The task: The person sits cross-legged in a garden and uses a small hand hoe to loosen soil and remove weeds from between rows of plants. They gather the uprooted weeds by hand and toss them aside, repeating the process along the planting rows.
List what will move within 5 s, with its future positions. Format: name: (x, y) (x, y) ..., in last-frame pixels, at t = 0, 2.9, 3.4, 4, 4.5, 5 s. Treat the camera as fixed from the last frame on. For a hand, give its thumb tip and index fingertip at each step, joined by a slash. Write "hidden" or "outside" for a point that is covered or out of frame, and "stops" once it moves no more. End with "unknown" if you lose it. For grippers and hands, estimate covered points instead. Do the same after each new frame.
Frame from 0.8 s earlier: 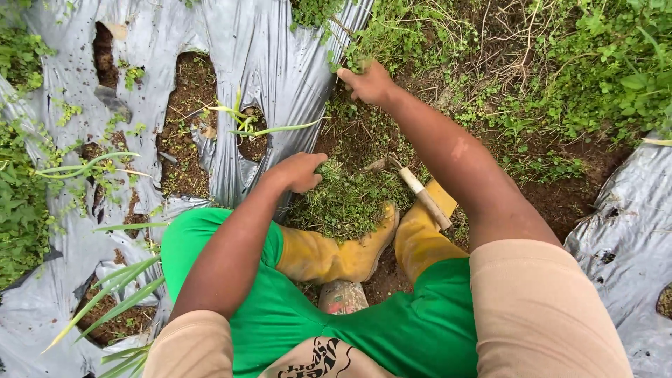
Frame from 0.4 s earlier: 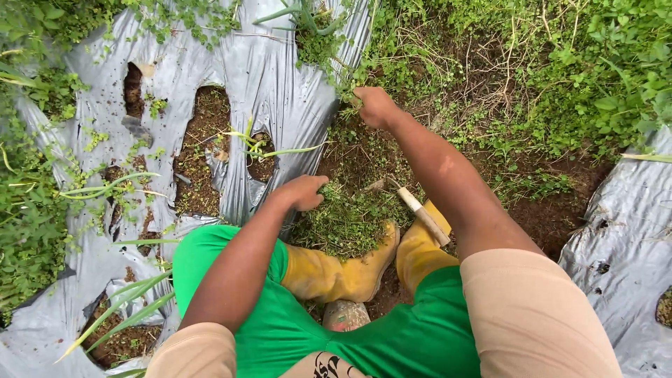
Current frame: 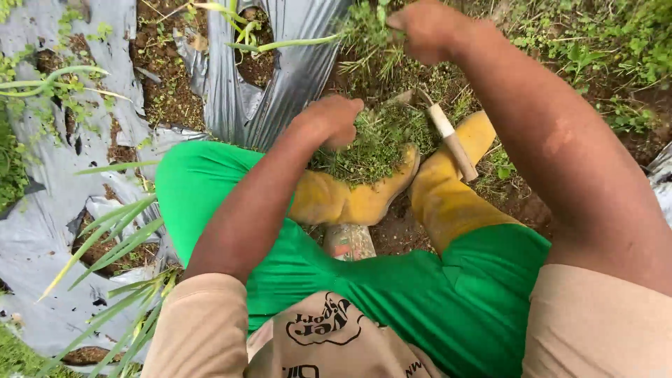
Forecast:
small hand hoe with wooden handle: (443, 124) (443, 124) (443, 124) (443, 124) (441, 130) (434, 107)
left hand: (345, 135)/(361, 121) (343, 121)/(351, 114) (344, 117)/(351, 108) (344, 125)/(348, 119) (356, 162)/(364, 137) (378, 196)/(368, 150)

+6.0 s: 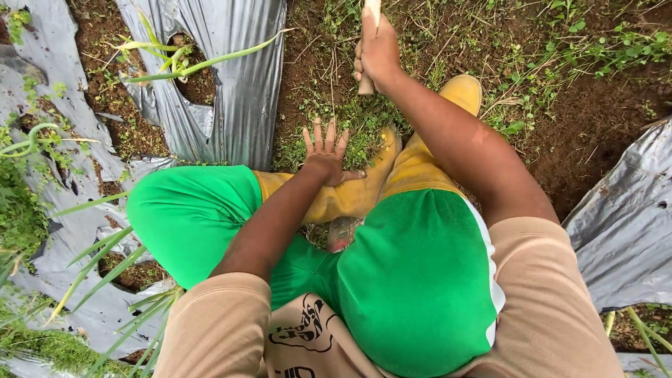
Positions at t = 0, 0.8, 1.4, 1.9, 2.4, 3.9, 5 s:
small hand hoe with wooden handle: (372, 13) (373, 38) (373, 38) (388, 1) (394, 29) (400, 51) (425, 27)
left hand: (365, 177)/(347, 130) (366, 175)/(348, 129) (367, 174)/(349, 127) (368, 173)/(349, 126) (367, 172)/(349, 125) (365, 168)/(348, 122) (366, 132)/(343, 104)
right hand: (368, 15)/(358, 29) (383, 9)/(382, 8) outside/(368, 6) (380, 8)/(376, 16) (388, 31)/(386, 42) (395, 60)/(394, 72) (409, 44)/(411, 51)

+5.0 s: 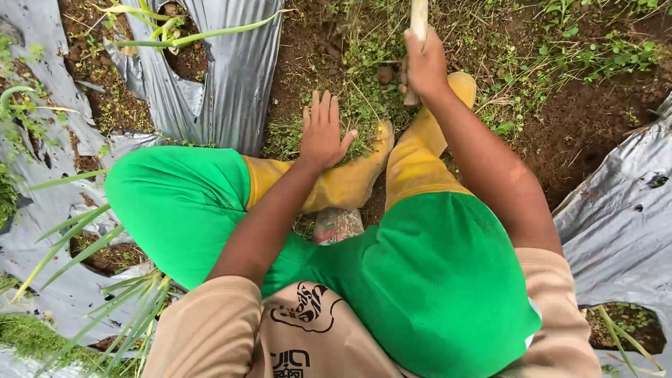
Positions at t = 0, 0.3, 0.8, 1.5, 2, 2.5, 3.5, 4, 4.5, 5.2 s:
small hand hoe with wooden handle: (419, 21) (388, 80) (493, 49) (440, 55) (404, 50) (430, 11) (380, 106) (471, 102) (512, 149) (523, 137)
left hand: (355, 125)/(333, 95) (358, 130)/(326, 94) (372, 143)/(350, 97) (369, 144)/(331, 108) (369, 143)/(330, 107) (368, 142)/(330, 107) (364, 91)/(337, 55) (348, 101)/(340, 79) (380, 148)/(348, 109) (377, 150)/(344, 111)
right hand: (403, 39)/(404, 46) (394, 92)/(400, 94) (490, 69)/(494, 74) (426, 30)/(425, 37) outside/(401, 13) outside/(412, 7) (392, 129)/(390, 115) (468, 134)/(473, 119) (500, 149)/(495, 154) (499, 141)/(495, 150)

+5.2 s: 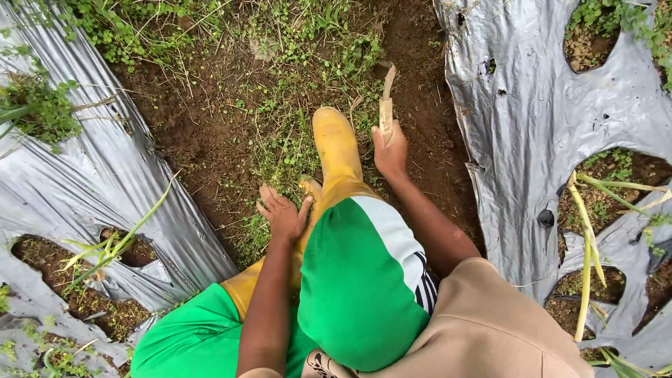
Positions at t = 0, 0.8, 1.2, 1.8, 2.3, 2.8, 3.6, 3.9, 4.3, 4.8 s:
small hand hoe with wooden handle: (386, 111) (426, 19) (382, 50) (378, 17) (381, 54) (394, 9) (389, 17) (396, 6) (382, 14) (378, 92)
right hand: (374, 128)/(379, 134) (394, 33)/(397, 29) (372, 65)/(372, 69) (365, 33)/(369, 37) (367, 67)/(370, 72) (378, 20)/(382, 22) (375, 34)/(377, 37) (381, 23)/(380, 31) (372, 29)/(371, 40) (371, 104)/(371, 112)

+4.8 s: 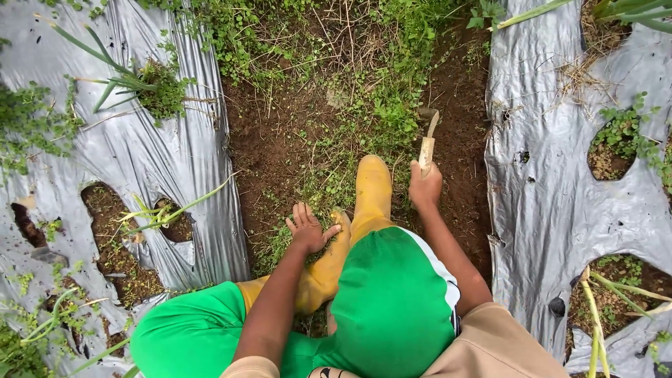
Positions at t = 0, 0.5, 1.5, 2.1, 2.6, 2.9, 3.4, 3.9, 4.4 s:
small hand hoe with wooden handle: (426, 150) (442, 85) (434, 101) (460, 91) (435, 128) (453, 65) (433, 160) (433, 82) (543, 33)
right hand: (418, 158)/(416, 165) (432, 96)/(428, 110) (422, 112)/(415, 126) (446, 107)/(440, 113) (426, 138)/(428, 151) (437, 87)/(433, 99) (427, 170)/(426, 184) (427, 90)/(422, 103) (505, 46)/(496, 43)

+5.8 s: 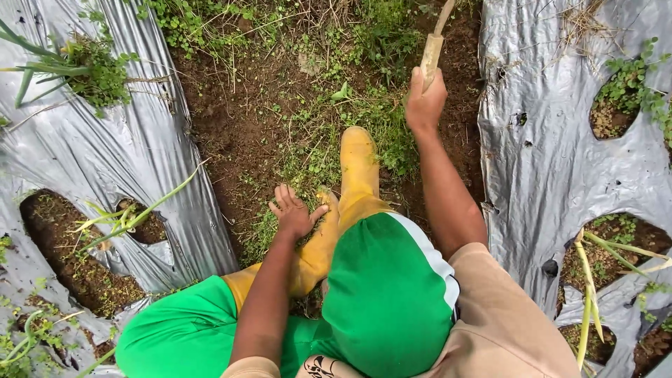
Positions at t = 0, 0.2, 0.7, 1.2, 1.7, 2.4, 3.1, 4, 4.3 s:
small hand hoe with wooden handle: (432, 53) (425, 59) (410, 72) (394, 144) (394, 144) hidden hidden hidden hidden
dry pale plant stalk: hidden hidden (367, 22) (367, 22) (287, 119) (248, 188) (253, 200) (244, 185) (240, 185)
left hand: (329, 207)/(290, 192) (329, 207)/(291, 192) (330, 206)/(292, 190) (329, 207)/(292, 191) (255, 209)/(242, 190) (247, 229)/(238, 211) (254, 234)/(241, 203) (241, 210)/(234, 204) (237, 206)/(236, 201)
right hand: (416, 67)/(412, 76) outside/(409, 2) (402, 88)/(398, 102) (379, 121)/(387, 83) (304, 100)/(302, 95) (264, 183)/(275, 177) (267, 204)/(283, 195) (256, 193)/(277, 182) (250, 194)/(273, 181)

